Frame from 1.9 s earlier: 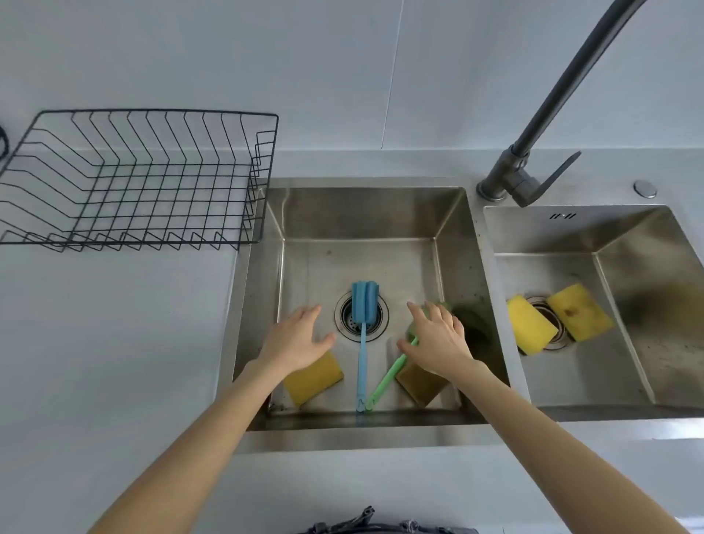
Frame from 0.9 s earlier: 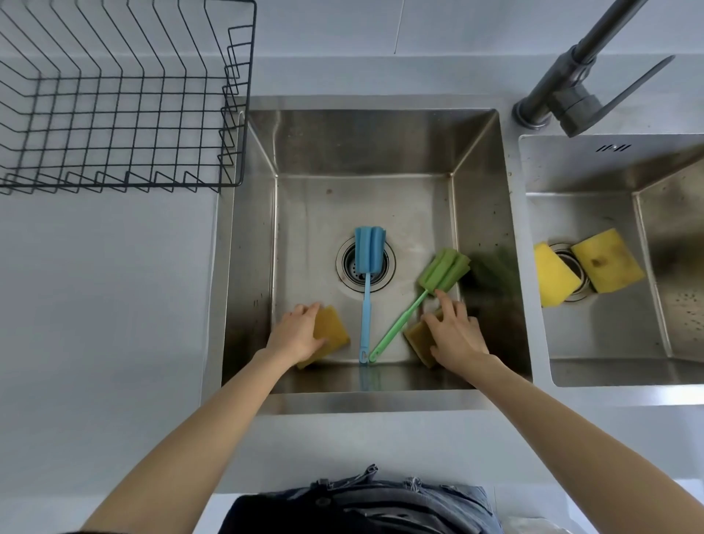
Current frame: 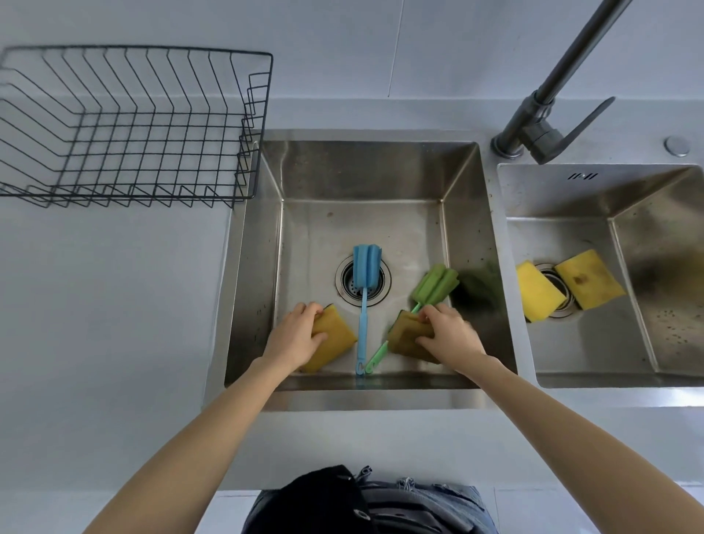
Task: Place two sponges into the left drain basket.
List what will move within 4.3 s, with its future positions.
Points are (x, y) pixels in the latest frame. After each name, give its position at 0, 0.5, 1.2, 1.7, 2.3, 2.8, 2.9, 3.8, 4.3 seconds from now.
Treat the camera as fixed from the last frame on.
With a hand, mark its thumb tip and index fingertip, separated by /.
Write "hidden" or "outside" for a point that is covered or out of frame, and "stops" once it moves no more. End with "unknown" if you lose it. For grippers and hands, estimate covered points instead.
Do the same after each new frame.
yellow sponge: (327, 338) (322, 309) (239, 257) (129, 210) (77, 138) (107, 124) (109, 129) (134, 126) (184, 124)
dirty brownish sponge: (412, 336) (388, 297) (321, 243) (242, 196) (194, 95) (211, 104) (208, 106) (223, 114) (227, 116)
left hand: (328, 328)/(322, 304) (316, 300)/(300, 278) (219, 236)/(206, 215) (98, 187)/(98, 170) (36, 112)/(44, 108) (72, 103)/(76, 101) (77, 109)/(79, 106) (105, 101)/(109, 101) (164, 101)/(163, 107)
right hand: (416, 333)/(418, 313) (388, 284)/(400, 269) (327, 224)/(339, 223) (246, 177)/(264, 183) (191, 73)/(207, 85) (208, 83)/(223, 93) (220, 87)/(217, 91) (226, 136)/(200, 108) (224, 134)/(209, 99)

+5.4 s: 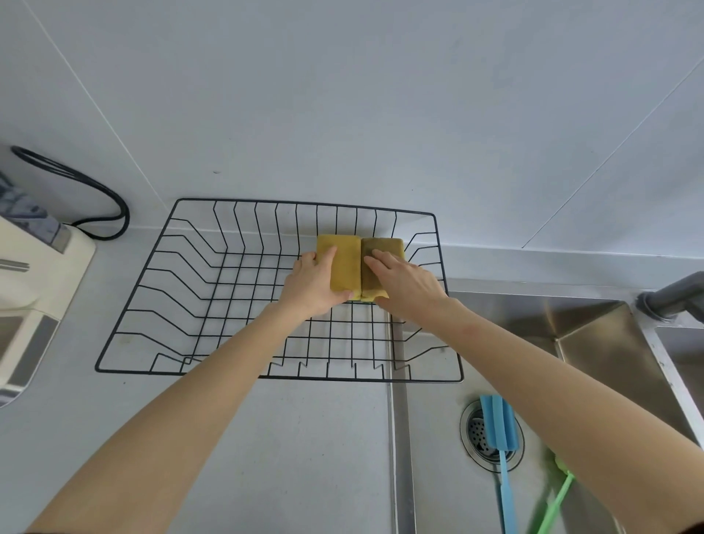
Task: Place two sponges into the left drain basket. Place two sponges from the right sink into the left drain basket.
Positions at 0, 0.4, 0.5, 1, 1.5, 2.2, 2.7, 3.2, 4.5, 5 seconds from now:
bright yellow sponge: outside outside outside outside outside outside outside outside (700, 456) outside
left hand: (355, 292)/(331, 241) (362, 295)/(335, 237) (367, 295)/(340, 236) (481, 339)/(454, 271) (692, 422)/(649, 338) outside outside outside/(676, 447) (699, 452)/(667, 445) outside/(697, 428)
right hand: (374, 293)/(364, 250) (392, 291)/(387, 244) (405, 294)/(402, 244) (533, 365)/(544, 296) outside outside outside outside outside outside

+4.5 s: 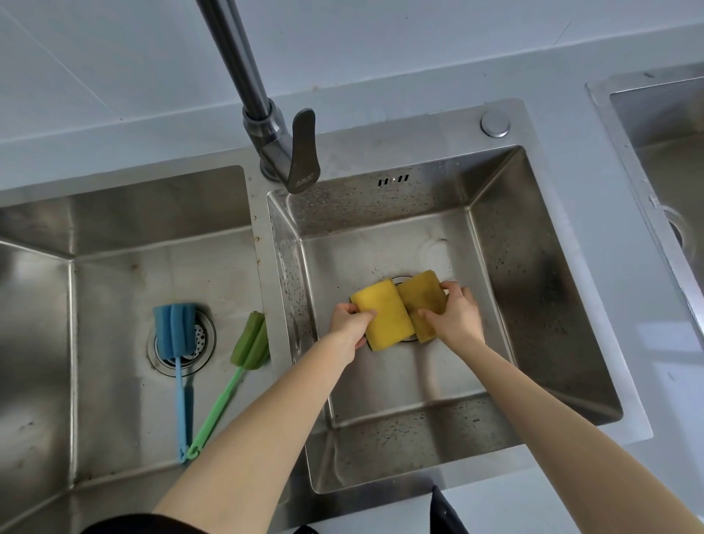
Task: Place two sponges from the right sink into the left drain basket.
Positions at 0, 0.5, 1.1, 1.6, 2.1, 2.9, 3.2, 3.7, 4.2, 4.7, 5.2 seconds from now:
bright yellow sponge: (383, 314) (388, 301) (374, 301) (241, 320) outside outside outside outside outside outside outside
stained yellow sponge: (425, 305) (434, 296) (438, 292) (342, 296) (150, 327) outside outside outside outside outside outside
left hand: (372, 311)/(360, 309) (372, 295)/(364, 289) (348, 289)/(342, 284) (200, 308)/(205, 292) outside outside outside outside outside outside outside
right hand: (421, 309)/(441, 284) (433, 296)/(456, 274) (440, 297)/(467, 267) (342, 307)/(376, 269) (115, 341)/(170, 291) outside outside outside outside outside outside

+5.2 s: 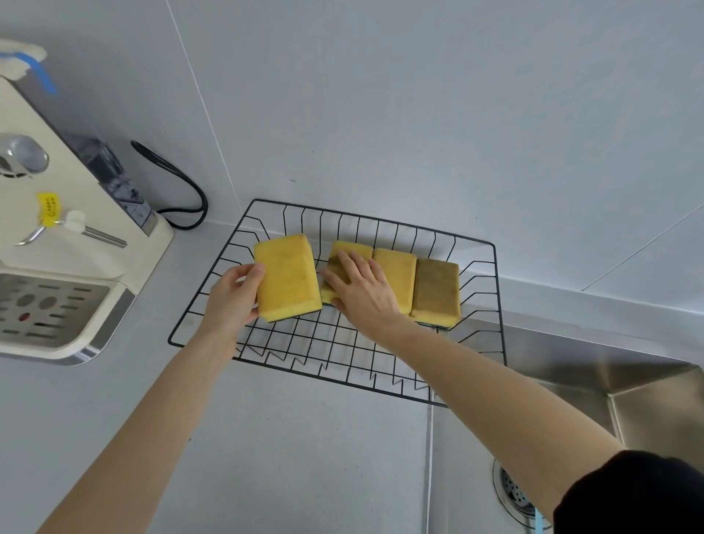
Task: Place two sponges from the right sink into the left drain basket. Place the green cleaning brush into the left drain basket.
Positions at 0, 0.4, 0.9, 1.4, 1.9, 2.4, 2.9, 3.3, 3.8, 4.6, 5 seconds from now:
bright yellow sponge: (287, 277) (288, 281) (302, 268) (301, 273) (305, 263) (299, 265) stops
left hand: (258, 263)/(257, 263) (262, 264)/(258, 265) (276, 247)/(271, 248) (303, 299)/(295, 250) (313, 289)/(305, 246) (326, 297)/(309, 245) (337, 296)/(318, 238) (385, 299)/(367, 232) (501, 376)/(486, 282) outside/(664, 435) outside/(618, 480)
right hand: (332, 296)/(320, 263) (340, 298)/(331, 257) (346, 299)/(336, 260) (346, 299)/(336, 260) (345, 302)/(336, 260) (357, 303)/(353, 258) (361, 308)/(365, 253) (410, 315)/(420, 259) (544, 391)/(565, 318) outside outside/(653, 489)

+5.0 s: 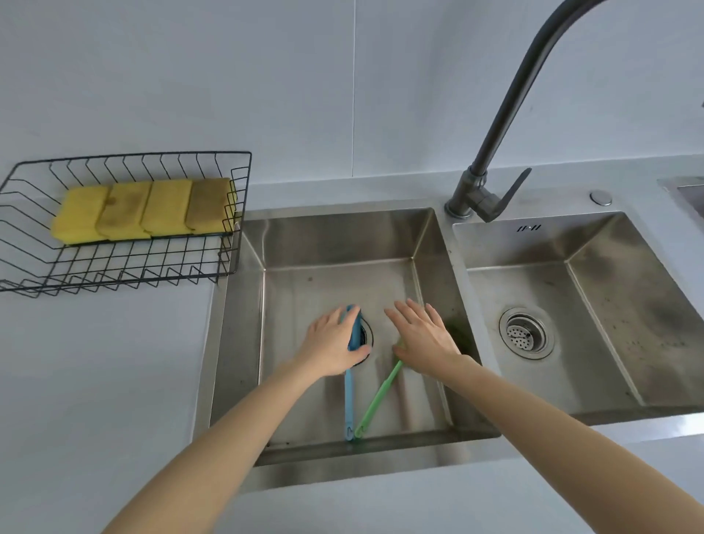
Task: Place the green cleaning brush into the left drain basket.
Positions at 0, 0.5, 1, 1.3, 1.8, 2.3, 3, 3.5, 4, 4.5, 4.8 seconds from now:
green cleaning brush: (392, 377) (392, 377) (392, 375) (388, 361) (363, 339) (368, 351) (332, 313) (274, 265) (203, 202) (218, 205) (228, 215)
left hand: (371, 343)/(357, 301) (378, 391)/(366, 370) (372, 402)/(370, 402) (360, 382)/(359, 380) (340, 335)/(341, 333) (349, 338)/(344, 322) (309, 374)/(299, 332) (234, 321)/(223, 273) (158, 250)/(147, 208) (178, 238)/(172, 212) (186, 241)/(180, 221)
right hand: (391, 340)/(384, 300) (396, 364)/(385, 352) (394, 360)/(387, 356) (393, 349)/(389, 344) (371, 330)/(363, 328) (359, 333)/(357, 329) (342, 293)/(342, 290) (326, 193)/(327, 193) (272, 143)/(268, 139) (273, 161)/(269, 158) (282, 178)/(280, 175)

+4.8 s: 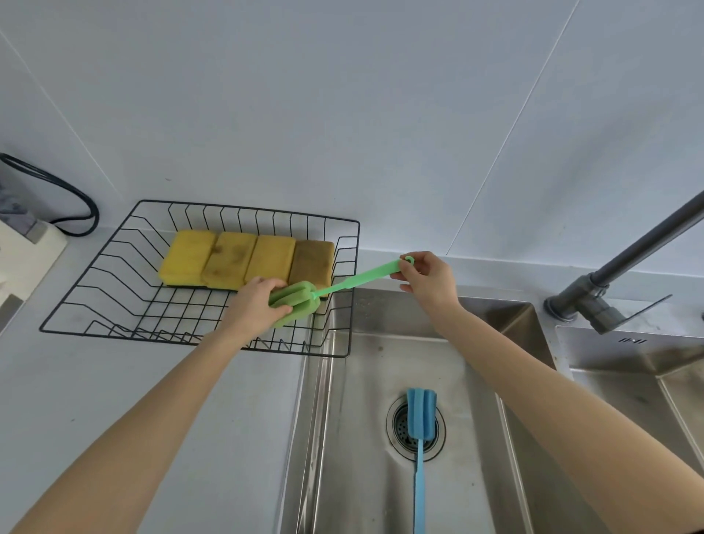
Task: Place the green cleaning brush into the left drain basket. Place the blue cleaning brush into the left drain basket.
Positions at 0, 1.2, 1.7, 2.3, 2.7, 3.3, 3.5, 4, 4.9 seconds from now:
blue cleaning brush: (420, 464) (420, 464) (420, 464) (420, 464) (420, 464) (420, 464) (422, 465) (431, 446) (445, 406)
left hand: (292, 307)/(285, 283) (328, 289)/(323, 252) (404, 332)/(408, 301) (424, 425)/(420, 394) (428, 468)/(414, 438) (432, 475)/(422, 459) (428, 465)/(421, 458) (437, 446)/(437, 445) (419, 399)/(391, 377)
right hand: (403, 261)/(401, 258) (413, 295)/(432, 267) (451, 365)/(464, 327) (440, 413)/(446, 389) (426, 416)/(440, 399) (416, 416)/(436, 408) (417, 413)/(437, 407) (430, 390)/(441, 385) (474, 429)/(473, 434)

